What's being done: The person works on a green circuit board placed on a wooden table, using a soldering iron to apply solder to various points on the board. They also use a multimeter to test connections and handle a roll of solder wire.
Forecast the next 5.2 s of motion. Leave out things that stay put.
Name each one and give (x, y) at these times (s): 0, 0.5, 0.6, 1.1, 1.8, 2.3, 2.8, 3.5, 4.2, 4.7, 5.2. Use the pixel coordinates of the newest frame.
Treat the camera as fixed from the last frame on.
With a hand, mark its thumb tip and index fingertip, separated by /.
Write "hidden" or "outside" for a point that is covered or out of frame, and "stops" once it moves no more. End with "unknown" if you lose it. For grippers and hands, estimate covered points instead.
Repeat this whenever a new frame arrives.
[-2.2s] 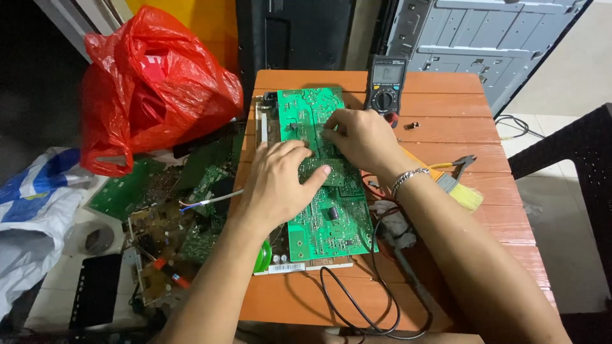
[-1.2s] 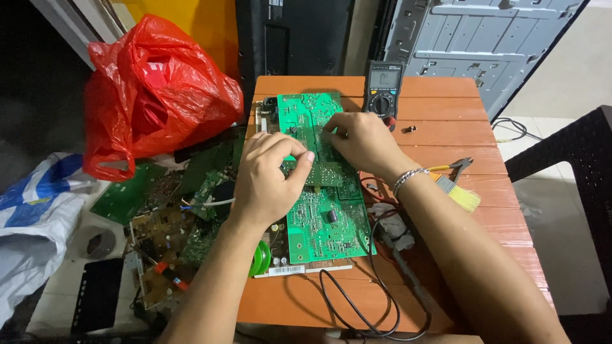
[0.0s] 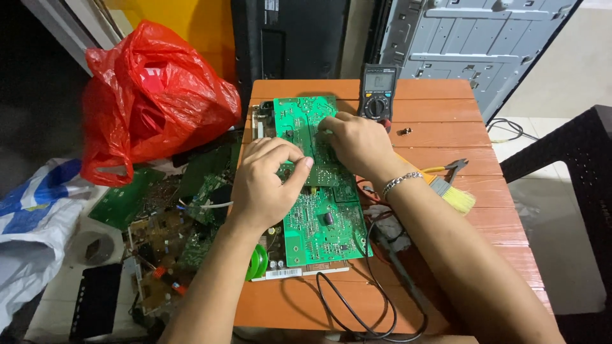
thin metal blade: hidden (463, 91) (448, 127) (440, 149) stops
green solder wire spool: (256, 263) (256, 263) (256, 263) (256, 263) (252, 284) (253, 282) (255, 283) (255, 285) (254, 286) stops
yellow-handled pliers: (447, 169) (447, 169) (447, 169) (447, 169) (447, 169) (437, 174) (481, 157) (532, 157) (472, 169) (432, 184) (417, 171)
small circuit board with white cable: (318, 175) (311, 185) (312, 184) (303, 192) stops
left hand: (306, 155)/(303, 171) (297, 157)/(294, 158) (293, 152)/(290, 152) (234, 250)/(238, 226) (269, 301)/(254, 265) (268, 298)/(254, 263) (271, 298)/(256, 262) (274, 305)/(248, 258) (272, 304)/(248, 260) (270, 307)/(247, 257) (211, 222)/(181, 187)
right hand: (330, 137)/(328, 132) (459, 69)/(469, 68) (459, 116)/(456, 112) (473, 111)/(473, 102) (424, 283)/(414, 261) (448, 183)/(448, 182) (489, 172)/(501, 155) (557, 147)/(529, 159) (460, 173)/(465, 175) (431, 194)/(439, 186) (412, 183)/(424, 176)

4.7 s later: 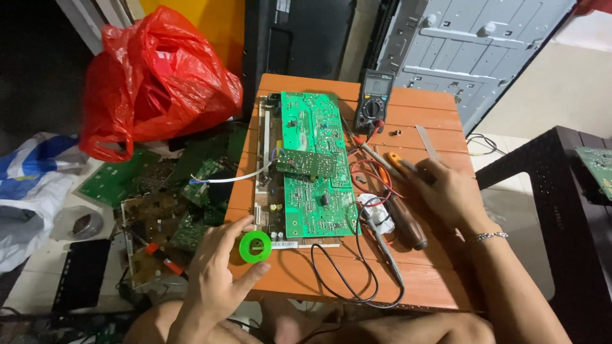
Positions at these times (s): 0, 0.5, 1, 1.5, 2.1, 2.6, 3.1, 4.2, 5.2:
yellow-handled pliers: (414, 169) (402, 158) (403, 156) (401, 156) (407, 163) (413, 170) stops
orange soldering iron: (152, 249) (152, 249) (152, 249) (152, 249) (152, 249) (152, 249) hidden (141, 250) (291, 180)
left hand: (270, 260)/(250, 218) (221, 183)/(196, 150) (205, 174)/(207, 163) (266, 92)/(269, 90) (284, 113)/(294, 121) (305, 134)/(312, 136) (246, 137)/(241, 130) (163, 266)/(155, 275) (294, 266)/(286, 269)
right hand: (413, 178)/(420, 172) (397, 169)/(407, 164) (398, 166)/(409, 165) (397, 170)/(409, 159) (382, 151)/(382, 129) (318, 135)/(320, 131) (342, 127)/(337, 118) (341, 127)/(339, 130) (280, 208)/(267, 192)

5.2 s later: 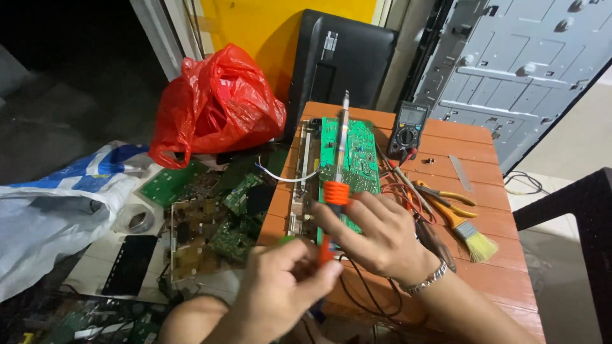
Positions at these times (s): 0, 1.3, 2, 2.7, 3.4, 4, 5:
orange soldering iron: (336, 194) (407, 157) (383, 139) (373, 148) (367, 152) stops
left hand: (334, 271)/(326, 273) (312, 120)/(310, 119) (321, 125)/(322, 124) stops
right hand: (325, 216)/(317, 199) (410, 173)/(406, 161) (396, 142)/(394, 132) (381, 153)/(377, 139) (379, 156)/(374, 141) (374, 162)/(370, 145) (376, 164)/(372, 145)

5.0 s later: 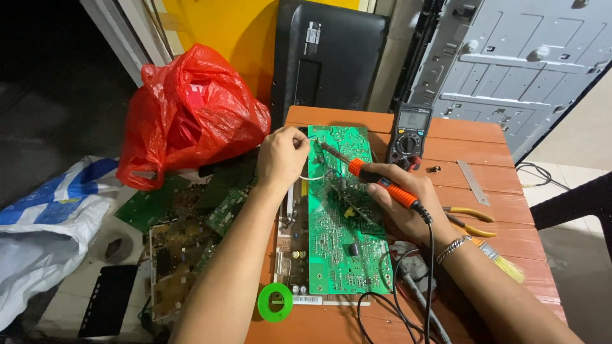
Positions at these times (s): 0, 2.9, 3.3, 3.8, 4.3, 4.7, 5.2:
thin metal blade: (472, 183) (472, 183) (473, 184) (474, 185) (475, 187) (479, 175) (509, 180)
orange soldering iron: (359, 168) hidden (169, 296) stops
orange-handled paintbrush: (483, 247) (559, 199) (323, 107) (354, 98) (444, 225) stops
left hand: (302, 142)/(305, 143) (252, 193)/(244, 185) (290, 147)/(283, 146) (291, 146)/(286, 148) (301, 132)/(299, 137) (286, 142)/(288, 143) (293, 147)/(289, 140)
right hand: (371, 189)/(365, 166) (525, 178)/(530, 164) (315, 116)/(324, 113) (348, 118)/(357, 110) (476, 180)/(478, 181) (494, 192)/(496, 183) (510, 189)/(519, 182)

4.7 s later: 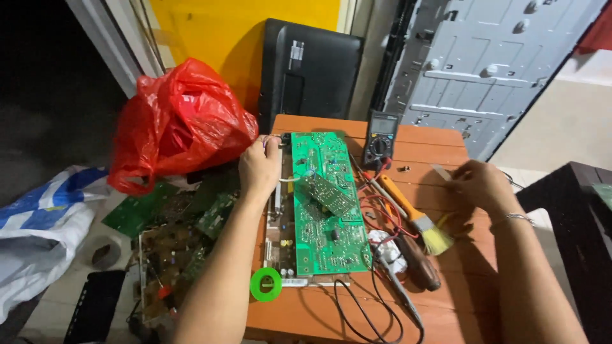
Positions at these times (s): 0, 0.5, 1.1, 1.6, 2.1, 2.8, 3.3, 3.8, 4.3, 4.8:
thin metal blade: (443, 174) (466, 177) hidden hidden hidden hidden hidden hidden hidden hidden
left hand: (277, 143)/(278, 145) (283, 148)/(278, 142) (297, 161)/(289, 160) stops
right hand: (455, 188)/(457, 180) (466, 184)/(475, 178) (411, 159)/(400, 143) (332, 150)/(328, 143) (324, 153)/(322, 151) stops

